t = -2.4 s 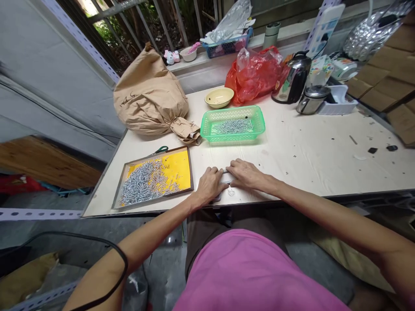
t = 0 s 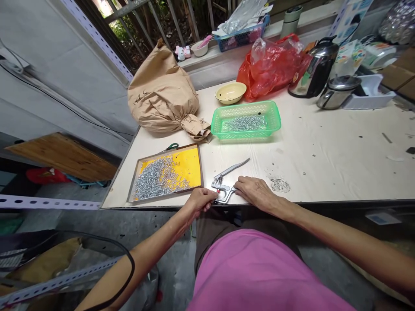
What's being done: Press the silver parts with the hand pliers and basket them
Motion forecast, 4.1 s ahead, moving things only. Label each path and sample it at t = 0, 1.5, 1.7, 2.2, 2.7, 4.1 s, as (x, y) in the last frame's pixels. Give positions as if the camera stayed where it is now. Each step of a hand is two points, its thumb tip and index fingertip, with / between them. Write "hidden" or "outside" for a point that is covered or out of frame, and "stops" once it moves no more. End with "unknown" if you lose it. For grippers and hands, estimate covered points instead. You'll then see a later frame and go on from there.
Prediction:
silver hand pliers: (226, 186) (225, 184) (226, 183) (234, 180) (235, 182) (226, 188)
left hand: (221, 194)/(216, 199) (222, 196)/(217, 201) (221, 196)/(217, 202) (233, 190)/(233, 174) (236, 185)/(234, 180) (256, 216)/(252, 196)
right hand: (236, 190)/(239, 191) (235, 190)/(229, 166) (235, 189)/(234, 172) (239, 190)/(236, 174) (241, 183)/(241, 180) (216, 200)/(216, 201)

